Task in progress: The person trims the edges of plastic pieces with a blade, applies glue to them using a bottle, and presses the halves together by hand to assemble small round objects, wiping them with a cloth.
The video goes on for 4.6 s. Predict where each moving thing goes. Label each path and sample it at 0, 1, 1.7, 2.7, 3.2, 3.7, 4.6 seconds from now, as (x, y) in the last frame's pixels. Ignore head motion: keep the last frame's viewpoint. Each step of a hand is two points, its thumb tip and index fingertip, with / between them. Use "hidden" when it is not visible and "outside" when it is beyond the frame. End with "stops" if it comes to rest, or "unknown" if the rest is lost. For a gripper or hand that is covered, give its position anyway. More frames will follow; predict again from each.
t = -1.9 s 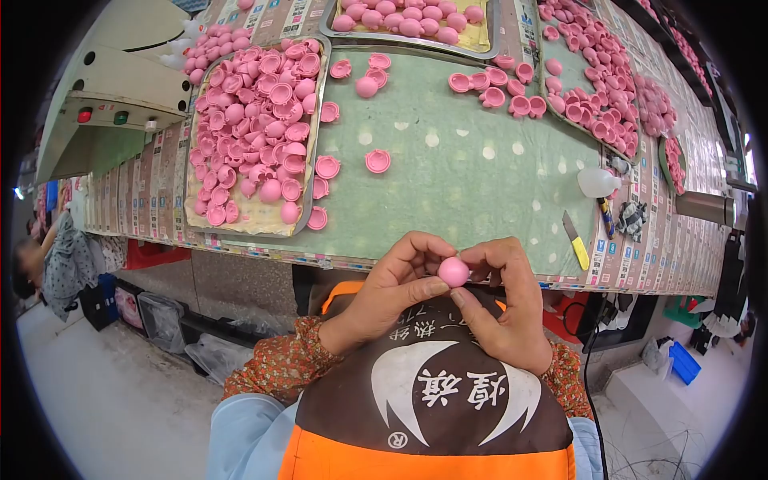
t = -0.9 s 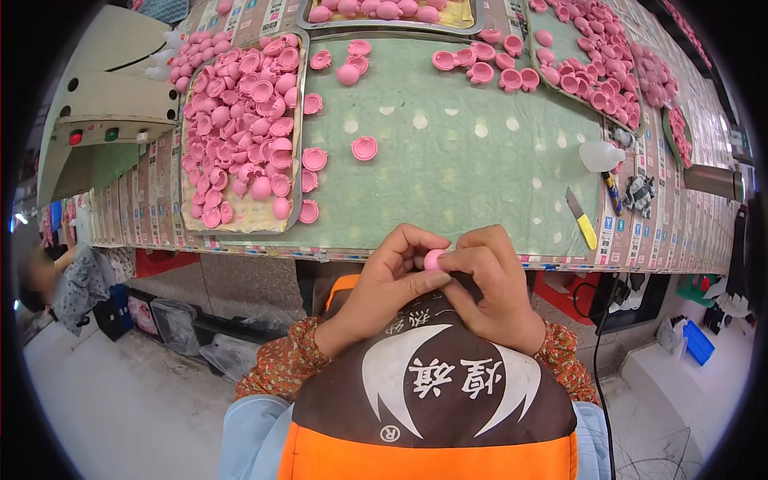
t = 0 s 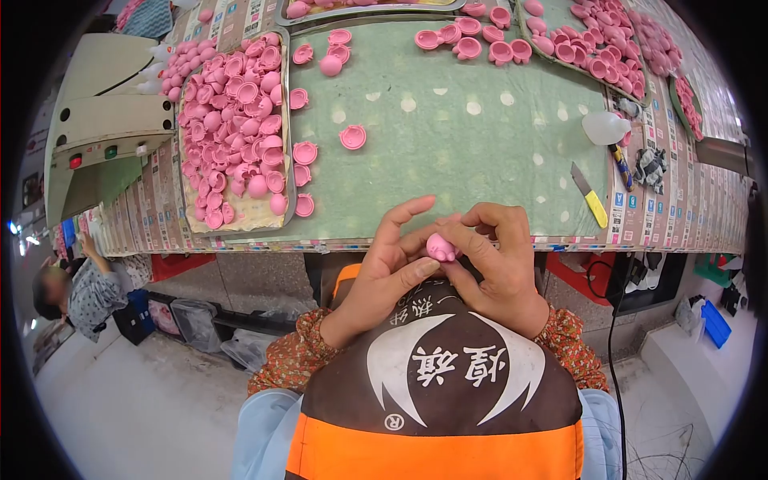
pink plastic ball: (440, 247) (446, 258) (443, 256) (442, 267) stops
left hand: (435, 260)/(428, 202) (440, 275)/(435, 223) (438, 269)/(437, 238) (442, 278)/(444, 223) stops
right hand: (454, 257)/(441, 224) (449, 267)/(447, 231) (447, 270)/(446, 228) (440, 284)/(441, 241) (442, 284)/(446, 252) stops

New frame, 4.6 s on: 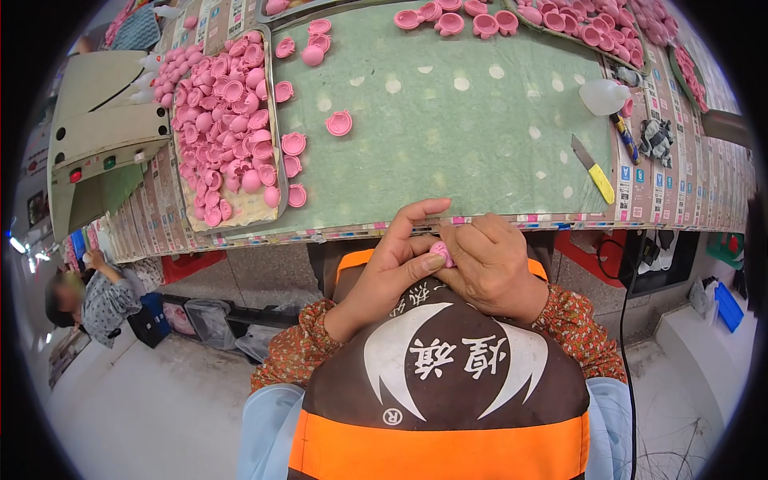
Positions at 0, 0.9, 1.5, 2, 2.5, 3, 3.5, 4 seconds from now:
pink plastic ball: (440, 253) (437, 245) (439, 245) (432, 229) (420, 233) (422, 234) (429, 229) (428, 238)
grey checked cloth: (655, 140) (655, 140) (655, 140) (655, 140) (655, 140) (660, 134) (659, 138) (430, 204)
left hand: (441, 258)/(441, 203) (435, 261)/(425, 196) (446, 259)/(434, 189) (431, 247)/(422, 187) (424, 256)/(420, 178) (425, 248)/(422, 181) (435, 249)/(425, 175) (443, 250)/(419, 174)
right hand: (441, 265)/(442, 229) (441, 255)/(426, 217) (452, 248)/(427, 219) (553, 193)/(567, 158) (629, 131)/(645, 115) (648, 135)/(654, 125) (660, 184)/(672, 170) (448, 235)/(437, 222)

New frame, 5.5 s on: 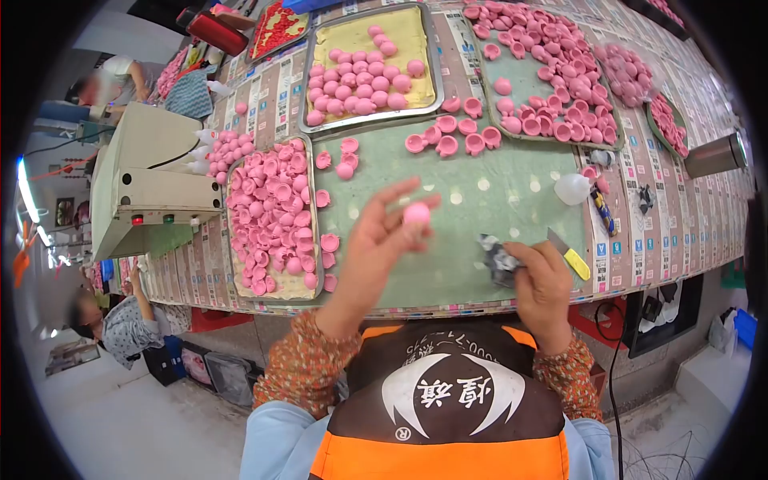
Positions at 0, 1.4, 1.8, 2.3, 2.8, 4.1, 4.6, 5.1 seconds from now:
pink plastic ball: (416, 216) (354, 104) hidden hidden hidden hidden hidden hidden
grey checked cloth: (499, 260) (632, 228) (633, 227) (605, 266) (450, 318) (638, 210) stops
left hand: (417, 217)/(414, 181) (369, 105)/(371, 89) (398, 235)/(398, 208) (420, 285)/(425, 245) (445, 323)/(458, 292) (294, 264)/(352, 229) unknown
right hand: (525, 269)/(514, 247) (632, 238)/(641, 217) (630, 226)/(637, 211) (608, 269)/(609, 256) (455, 321)/(456, 306) (633, 248)/(614, 206) unknown

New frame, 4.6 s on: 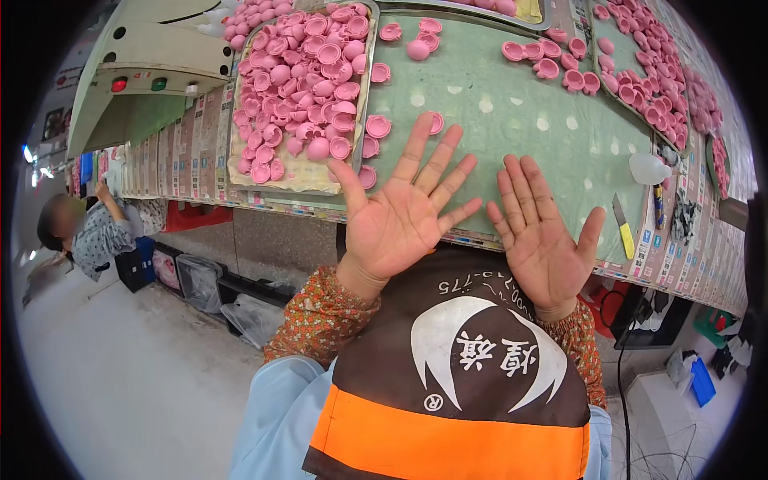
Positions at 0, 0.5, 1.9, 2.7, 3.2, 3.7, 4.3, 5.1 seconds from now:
pink plastic half shell: (434, 122) (434, 122) (444, 130) (455, 153) (471, 188) (484, 213) (508, 241) (486, 208)
white plastic glue bottle: (648, 169) (648, 169) (648, 169) (648, 169) (648, 169) (648, 192) (545, 237) (561, 235)

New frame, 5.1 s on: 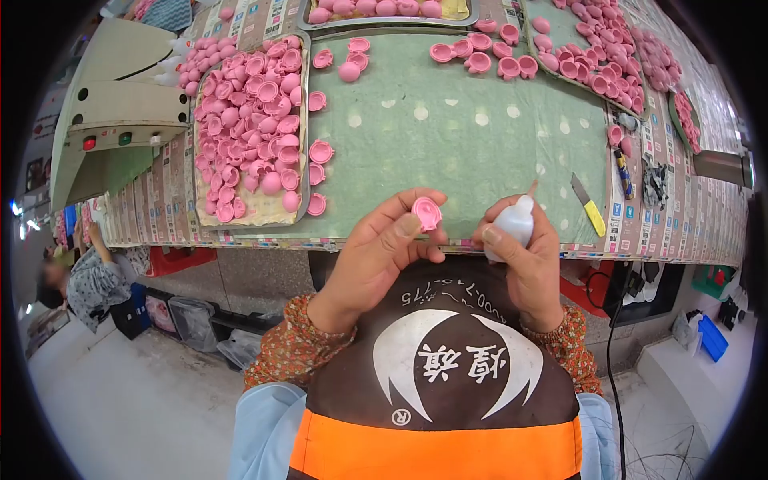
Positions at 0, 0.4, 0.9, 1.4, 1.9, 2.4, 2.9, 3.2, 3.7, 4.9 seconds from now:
pink plastic half shell: (426, 214) (452, 181) hidden hidden hidden hidden (489, 177) (489, 177) (479, 188) (422, 226)
white plastic glue bottle: (511, 227) (555, 192) (563, 185) hidden hidden hidden (570, 193) (537, 196) (502, 178) (512, 272)
left hand: (413, 213)/(439, 196) (449, 198)/(457, 167) (329, 423)/(381, 45) unknown
right hand: (485, 233)/(491, 216) (529, 186)/(540, 175) (538, 178)/(552, 168) (539, 184)/(555, 173) (537, 187)/(553, 177) (534, 185)/(549, 174) (548, 188)/(561, 176) (512, 195)/(529, 180) (480, 187)/(497, 170) (492, 290)/(510, 247)

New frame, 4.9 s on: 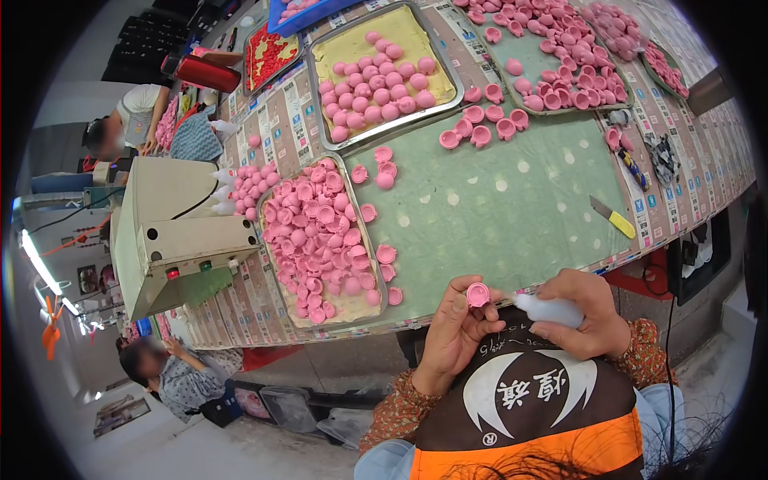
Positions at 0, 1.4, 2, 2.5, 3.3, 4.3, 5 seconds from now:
pink plastic half shell: (478, 294) (497, 303) (498, 305) (492, 295) (491, 297) (490, 295) (485, 295)
white plastic glue bottle: (550, 311) (541, 326) (548, 316) (552, 321) (546, 320) (580, 272) (604, 153)
left hand: (457, 296)/(476, 274) (479, 304)/(497, 282) (481, 305)/(498, 286) (477, 299)/(489, 274) (480, 303)/(486, 274) (474, 299)/(488, 273) (467, 299)/(481, 272)
right hand: (540, 328)/(542, 294) (535, 336)/(538, 321) (543, 325)/(549, 310) (544, 329)/(552, 313) (538, 329)/(544, 314) (569, 293)/(578, 249) (604, 160)/(617, 135)

